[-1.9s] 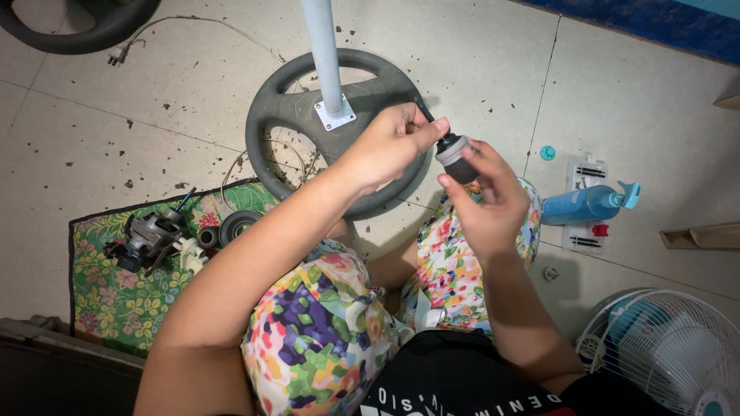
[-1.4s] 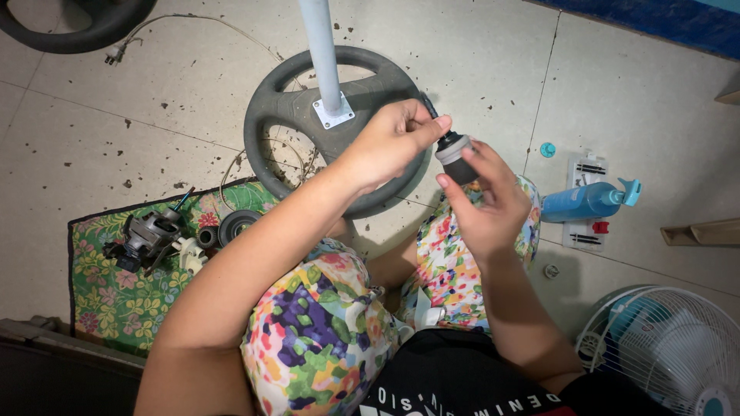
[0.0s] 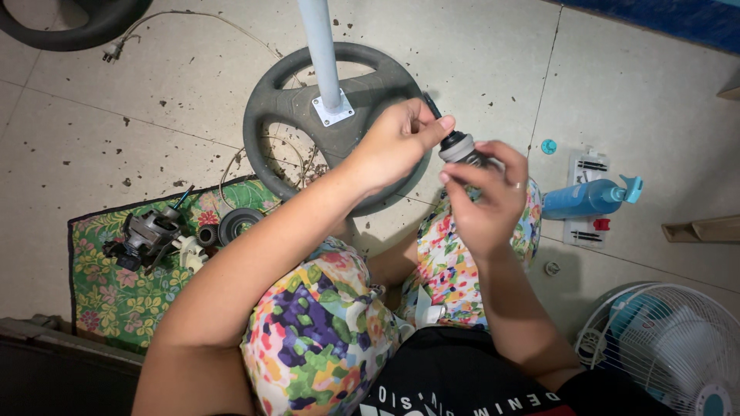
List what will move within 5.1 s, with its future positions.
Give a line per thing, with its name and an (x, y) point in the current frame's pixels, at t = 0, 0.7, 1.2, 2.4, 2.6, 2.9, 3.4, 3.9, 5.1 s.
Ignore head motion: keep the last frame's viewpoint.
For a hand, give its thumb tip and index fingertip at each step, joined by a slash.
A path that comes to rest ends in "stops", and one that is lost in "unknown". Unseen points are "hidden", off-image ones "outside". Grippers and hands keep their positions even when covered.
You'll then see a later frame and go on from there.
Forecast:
stubby black and grey screwdriver: (457, 149) (468, 150) (479, 147) (343, 112) (340, 112) (340, 112) (341, 115) (342, 119) hidden
left hand: (452, 118)/(441, 132) (460, 129)/(456, 131) (455, 120)/(462, 124) (342, 179)/(337, 185) stops
right hand: (444, 175)/(453, 168) (467, 172)/(493, 149) (482, 167)/(464, 152) (346, 123)/(333, 103) (342, 123)/(329, 103) (343, 122)/(330, 103) (355, 121)/(336, 119) (346, 130)/(346, 116) (322, 113)/(344, 108)

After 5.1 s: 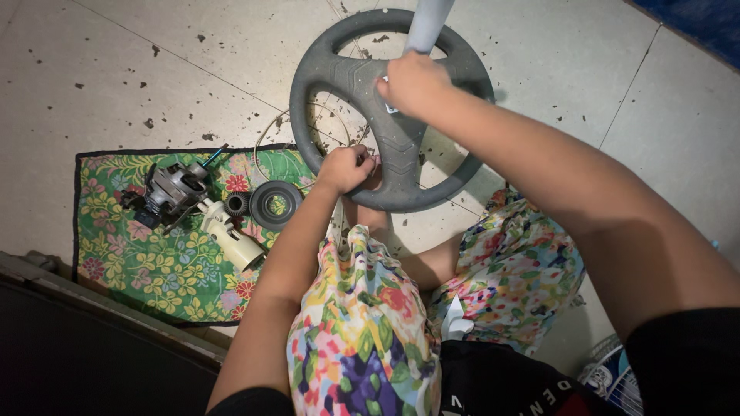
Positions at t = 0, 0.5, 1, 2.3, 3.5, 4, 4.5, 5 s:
left hand: (373, 161)/(367, 162) (372, 160)/(365, 162) (373, 161)/(365, 163) (371, 161)/(364, 161) (393, 113)/(378, 74) (391, 106)/(383, 73) (390, 104)/(383, 73) (393, 105)/(375, 75)
right hand: (376, 82)/(401, 81) (399, 105)/(383, 105) (383, 86)/(408, 80) (400, 106)/(380, 85) (388, 96)/(385, 68) (392, 93)/(383, 73) (397, 93)/(379, 75) (387, 96)/(383, 75)

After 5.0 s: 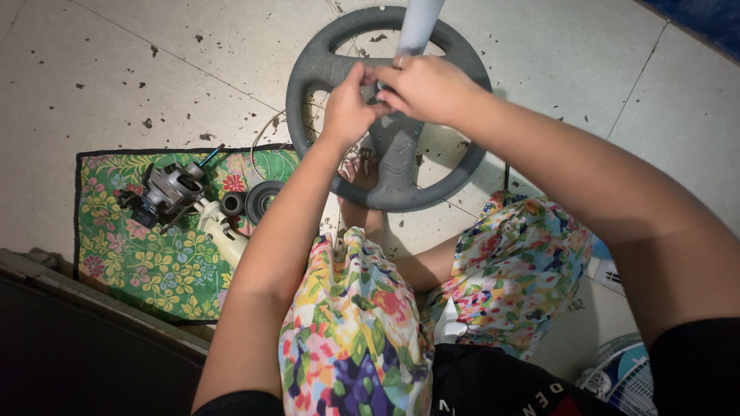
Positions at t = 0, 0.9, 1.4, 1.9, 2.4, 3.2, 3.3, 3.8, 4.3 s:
left hand: (393, 107)/(374, 77) (388, 106)/(379, 71) (393, 105)/(383, 76) (394, 105)/(384, 76) (394, 103)/(383, 79) (390, 89)/(378, 62) (378, 98)/(376, 68) (402, 93)/(360, 68) (382, 65)/(380, 81)
right hand: (386, 98)/(382, 77) (385, 99)/(378, 76) (386, 94)/(380, 76) (386, 90)/(380, 74) (392, 97)/(374, 77) (436, 103)/(421, 92) (437, 118)/(423, 106) (423, 124)/(414, 110) (388, 102)/(403, 74)

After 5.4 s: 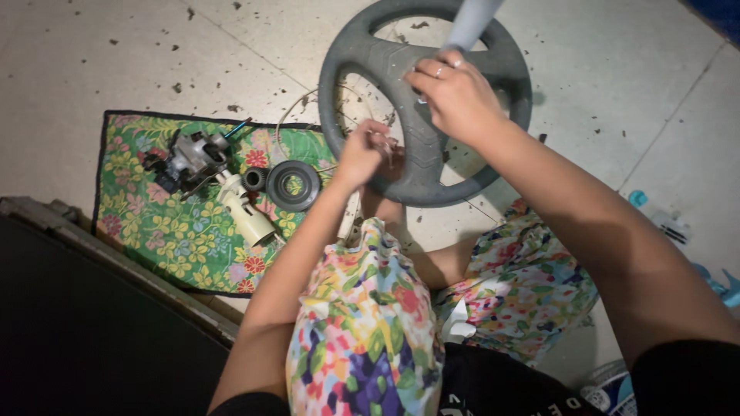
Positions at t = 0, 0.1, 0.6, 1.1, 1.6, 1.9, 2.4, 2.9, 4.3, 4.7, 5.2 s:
stubby black and grey screwdriver: hidden hidden (421, 90) (403, 83) (399, 86) (400, 95) (400, 87) (431, 81) (429, 77) (490, 98) (547, 153)
small metal screw: hidden hidden hidden (408, 113) (476, 162) hidden hidden hidden hidden hidden hidden
left hand: (384, 149)/(385, 130) (378, 138)/(376, 116) (418, 119)/(420, 65) (410, 112)/(405, 67) (405, 93)/(400, 72) (405, 100)/(403, 75) (407, 95)/(400, 71) (441, 91)/(419, 75) (428, 97)/(431, 66) (418, 104)/(421, 99) (415, 104)/(413, 86)
right hand: (432, 98)/(409, 77) (439, 101)/(414, 83) (423, 95)/(420, 76) (415, 121)/(419, 110) (481, 173)/(480, 165) (574, 308)/(568, 301) (587, 297)/(584, 290) (480, 115)/(478, 94) (435, 94)/(429, 67) (493, 111)/(497, 86) (552, 161)/(564, 143)

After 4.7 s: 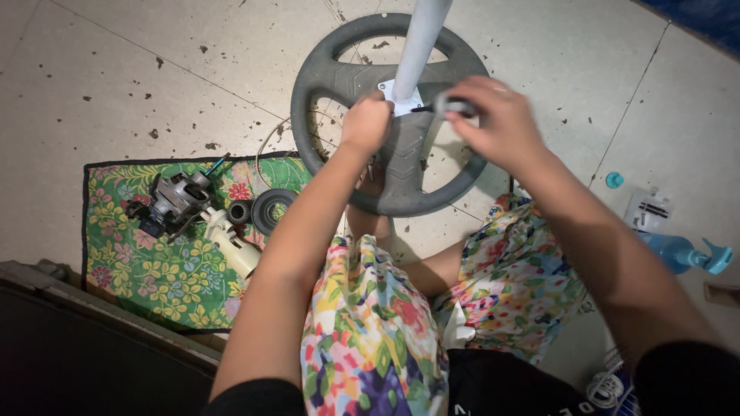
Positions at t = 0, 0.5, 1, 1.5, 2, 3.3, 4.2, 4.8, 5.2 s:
stubby black and grey screwdriver: (446, 106) (511, 150) (507, 154) (506, 160) (507, 154) (452, 134) (440, 130) (435, 131) (447, 131)
fan stand with round dark base and grey pole: (397, 104) (397, 104) (397, 104) (392, 77) (421, 108) (418, 119) stops
left hand: (386, 117)/(389, 112) (384, 117)/(380, 100) (385, 57)/(369, 19) outside (479, 15)/outside (393, 227)/(397, 214) stops
right hand: (451, 119)/(450, 95) (517, 157)/(526, 139) (513, 162)/(520, 144) (522, 163)/(519, 155) (521, 154)/(518, 147) (453, 145)/(451, 120) (446, 146)/(434, 128) (450, 145)/(432, 130) (449, 145)/(450, 124)

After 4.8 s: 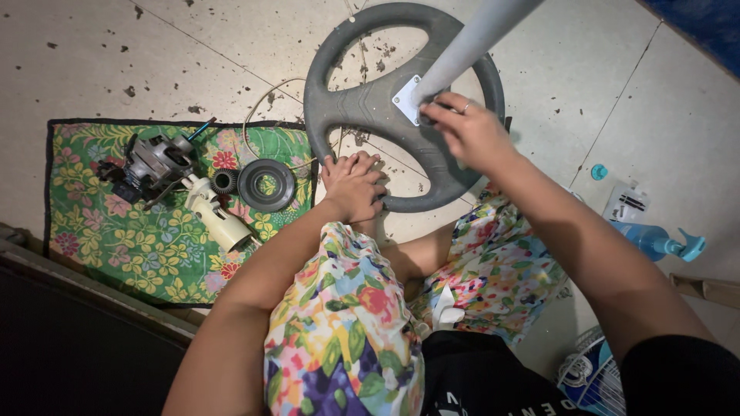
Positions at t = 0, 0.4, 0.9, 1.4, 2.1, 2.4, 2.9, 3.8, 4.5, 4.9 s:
stubby black and grey screwdriver: (429, 113) (442, 114) (447, 115) (439, 114) (434, 110) (437, 110) (443, 115) (473, 132) (458, 152) (456, 154)
left hand: (380, 208)/(381, 197) (378, 208)/(381, 197) (381, 187)/(384, 160) (403, 121)/(410, 122) (414, 128)/(406, 117) (413, 129)/(405, 117) (411, 129)/(410, 125) (446, 142)/(450, 119) (442, 147)/(438, 147) (426, 132)/(427, 131)
right hand: (443, 130)/(425, 112) (442, 129)/(445, 106) (444, 124)/(452, 112) (442, 125)/(447, 105) (436, 125)/(440, 102) (430, 123)/(438, 100) (447, 128)/(448, 102) (496, 138)/(492, 120) (466, 164)/(475, 147) (468, 164)/(473, 147)

